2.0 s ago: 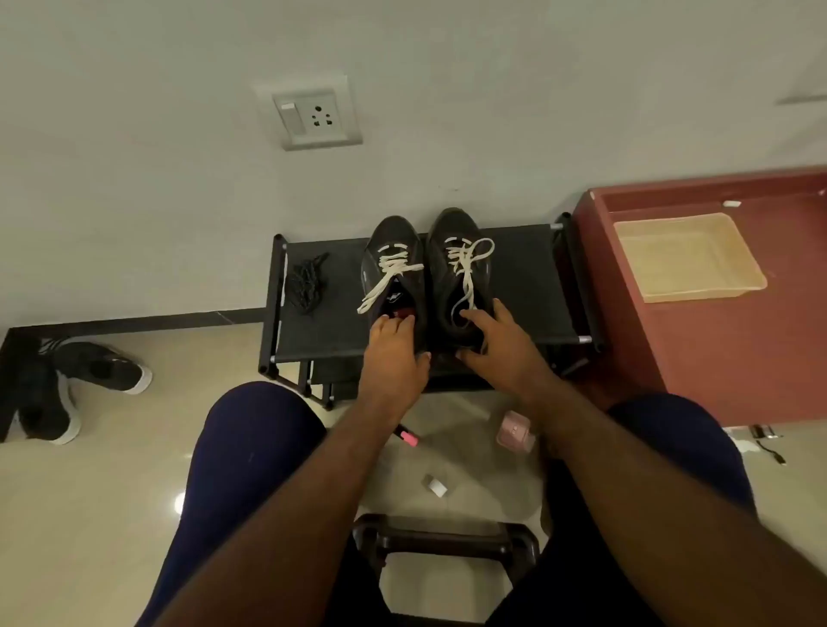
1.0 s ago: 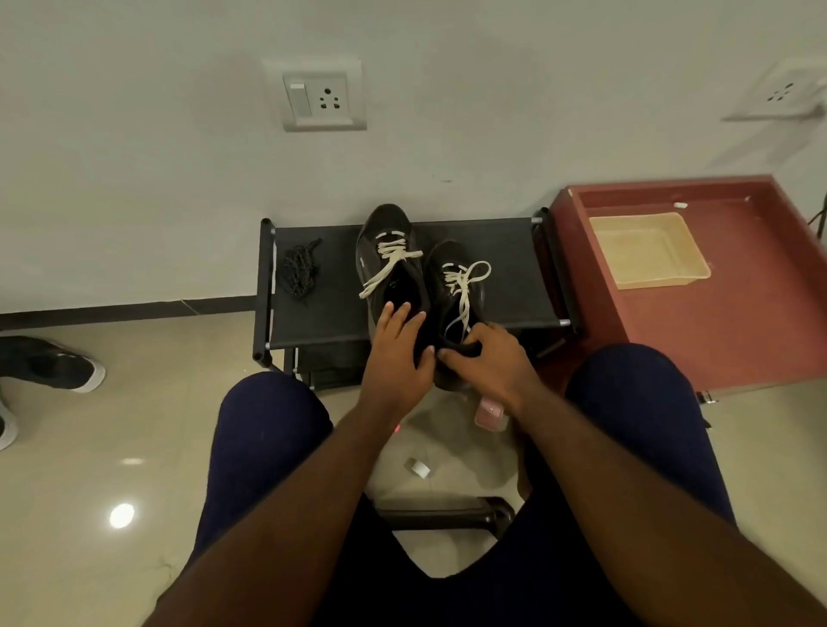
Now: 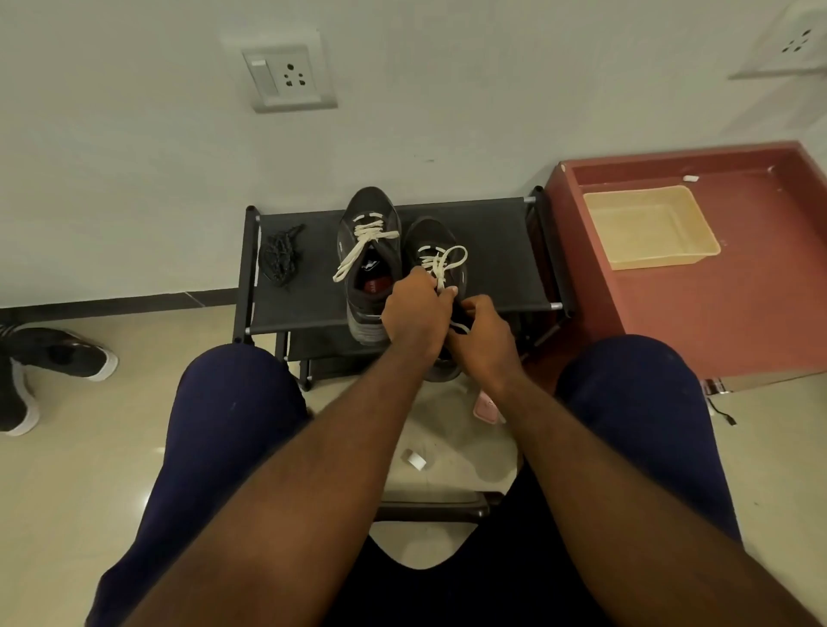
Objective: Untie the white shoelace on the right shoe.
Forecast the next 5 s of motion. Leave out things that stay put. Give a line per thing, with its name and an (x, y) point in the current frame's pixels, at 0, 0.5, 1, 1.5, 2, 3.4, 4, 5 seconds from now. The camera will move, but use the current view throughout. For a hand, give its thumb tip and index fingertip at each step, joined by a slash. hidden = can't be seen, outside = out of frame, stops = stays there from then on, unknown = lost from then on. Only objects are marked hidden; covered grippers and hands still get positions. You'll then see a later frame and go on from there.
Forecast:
black sneaker: (437, 287) (437, 298) (436, 300) (439, 302) (437, 302) (437, 307) stops
white shoelace: (442, 268) (443, 275) (434, 269) (440, 276) (431, 280) (431, 285) (433, 283) (424, 282)
left hand: (452, 283)/(436, 287) (430, 265)/(435, 272) (379, 215)/(392, 233) (418, 276)/(424, 288) (350, 188)/(352, 207) (422, 330)/(423, 300) (428, 308)/(428, 300) (366, 264)/(352, 251)
right hand: (436, 326)/(458, 309) (441, 332)/(458, 311) (439, 327)/(456, 309) (449, 328)/(459, 307) (458, 331)/(457, 309) (441, 323)/(451, 302) (454, 327)/(457, 317) (448, 322)/(453, 308)

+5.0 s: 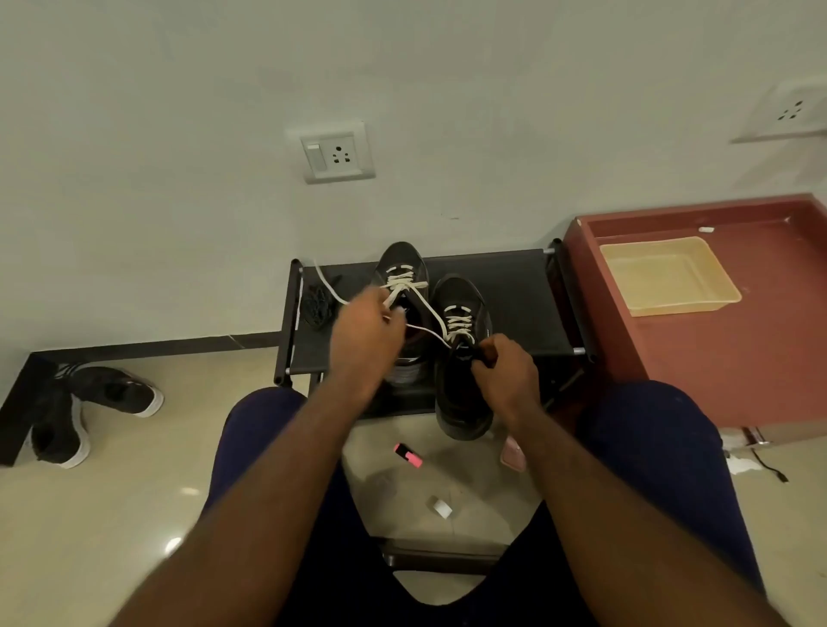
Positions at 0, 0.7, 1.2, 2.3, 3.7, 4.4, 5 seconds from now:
white shoelace: (451, 327) (456, 321) (461, 331) (465, 326) (467, 323) (467, 320) (461, 327)
left hand: (400, 310)/(387, 299) (445, 362)/(442, 365) (449, 366)/(450, 369) (460, 353)/(455, 337) (474, 340)/(469, 335) (474, 339)/(468, 327) (451, 328)/(449, 313)
right hand: (474, 364)/(478, 351) (474, 328)/(476, 327) (510, 292)/(504, 305) (488, 350)/(496, 349) (488, 356)/(492, 350) (486, 353)/(490, 351) (481, 352)/(487, 351)

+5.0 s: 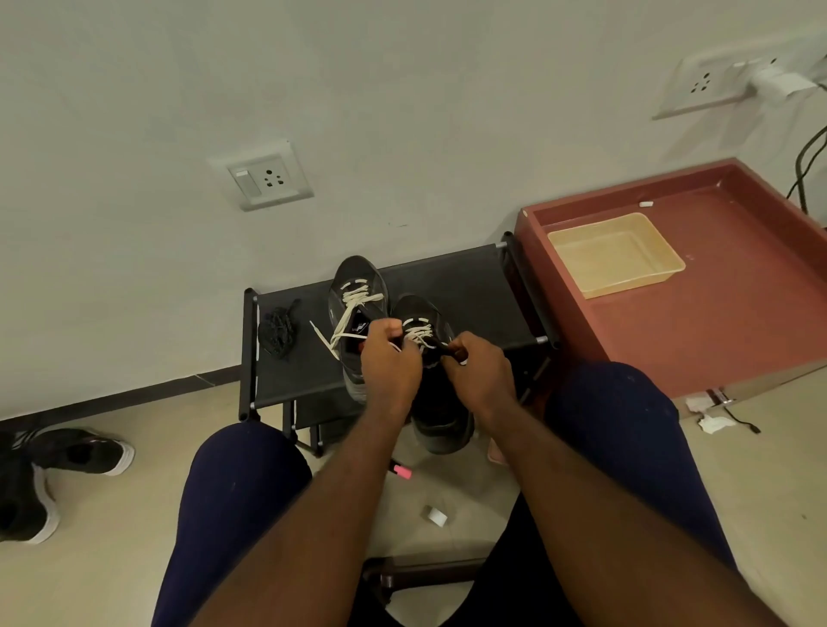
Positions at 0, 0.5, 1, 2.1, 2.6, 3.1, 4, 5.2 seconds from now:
left hand: (408, 339)/(404, 324) (411, 325)/(417, 332) (424, 343)/(423, 339) (386, 316)/(387, 303) (426, 333)/(420, 335) (411, 305)/(397, 264) (406, 363)/(411, 369) (411, 365)/(409, 357)
right hand: (443, 358)/(449, 356) (447, 358)/(452, 359) (446, 363)/(450, 361) (441, 357)/(446, 355) (443, 359)/(448, 356) (442, 357)/(447, 356) (441, 366)/(426, 347) (434, 360)/(429, 352)

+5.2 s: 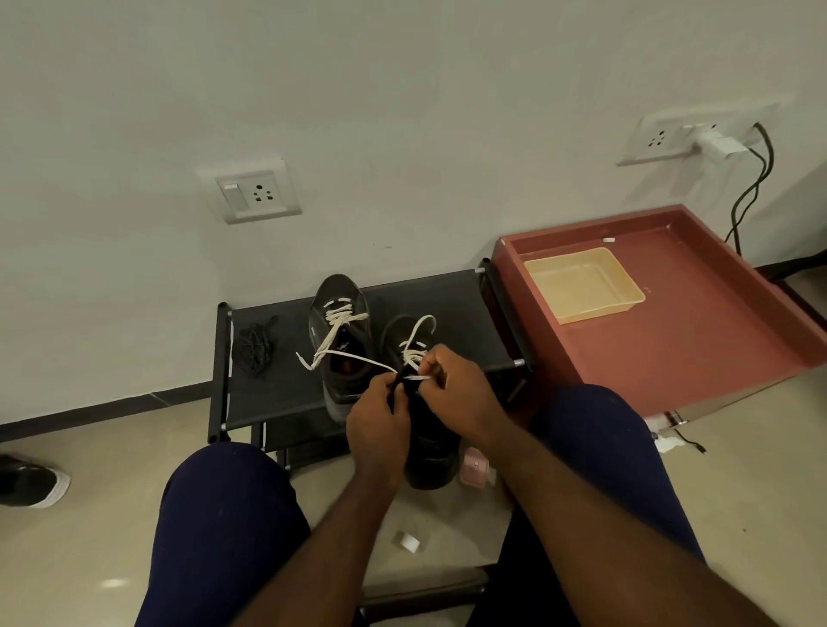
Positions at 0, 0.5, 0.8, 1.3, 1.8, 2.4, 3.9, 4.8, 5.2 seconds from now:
left hand: (399, 386)/(396, 377) (391, 387)/(388, 378) (388, 387)/(386, 380) (386, 388)/(386, 380) (387, 388)/(388, 380) (388, 389)/(393, 381) (399, 395)/(398, 389) (419, 398)/(414, 376) (422, 398)/(434, 374)
right hand: (423, 381)/(419, 373) (423, 361)/(426, 373) (416, 374)/(415, 382) (404, 398)/(412, 390) (406, 377)/(405, 383) (414, 386)/(416, 375) (433, 390)/(420, 371) stops

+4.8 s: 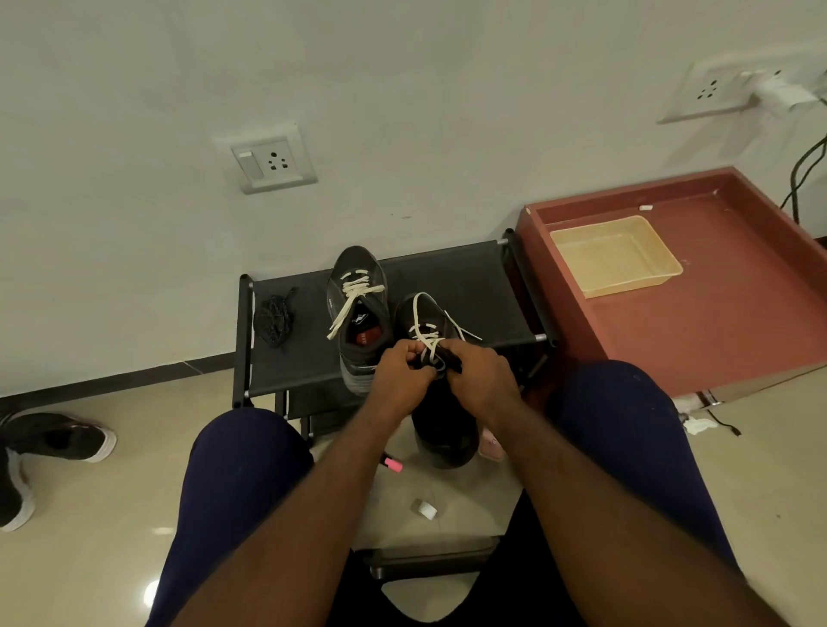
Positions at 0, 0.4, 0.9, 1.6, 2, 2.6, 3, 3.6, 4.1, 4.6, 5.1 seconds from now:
left hand: (435, 371)/(429, 349) (437, 371)/(450, 347) (423, 276)/(450, 345) (421, 340)/(426, 346) (422, 342)/(425, 351) (408, 352)/(412, 342) (413, 355)/(420, 365) (414, 345)/(417, 366) (419, 362)/(415, 382) (402, 313)/(412, 330) (397, 330)/(409, 339)
right hand: (451, 369)/(439, 339) (453, 367)/(435, 339) (450, 369)/(444, 353) (452, 376)/(452, 371) stops

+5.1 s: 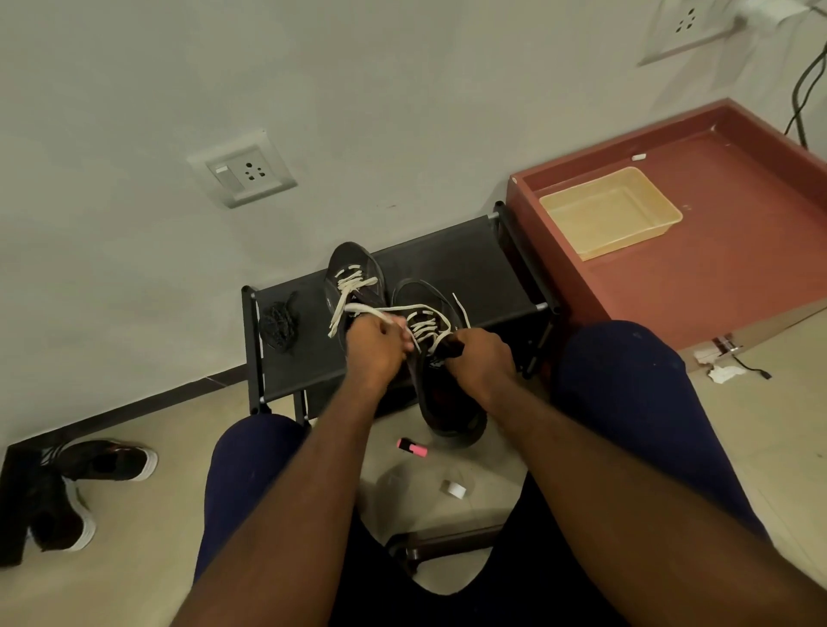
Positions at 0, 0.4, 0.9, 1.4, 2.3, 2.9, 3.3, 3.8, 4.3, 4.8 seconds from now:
left hand: (394, 319)/(405, 326) (376, 294)/(376, 303) (417, 365)/(411, 375) (417, 364)/(407, 375) (416, 373)/(413, 348) (417, 372)/(416, 349) (417, 372)/(417, 352) (417, 371)/(417, 352) (415, 372)/(415, 349) (417, 372)/(418, 356)
right hand: (453, 359)/(448, 351) (453, 361)/(449, 345) (443, 362)/(445, 348) (435, 351)/(436, 350) (433, 346)/(437, 351) (436, 350)/(433, 352) (450, 324)/(442, 325) (441, 294)/(442, 310) (432, 315)/(428, 319) (439, 335)/(441, 345)

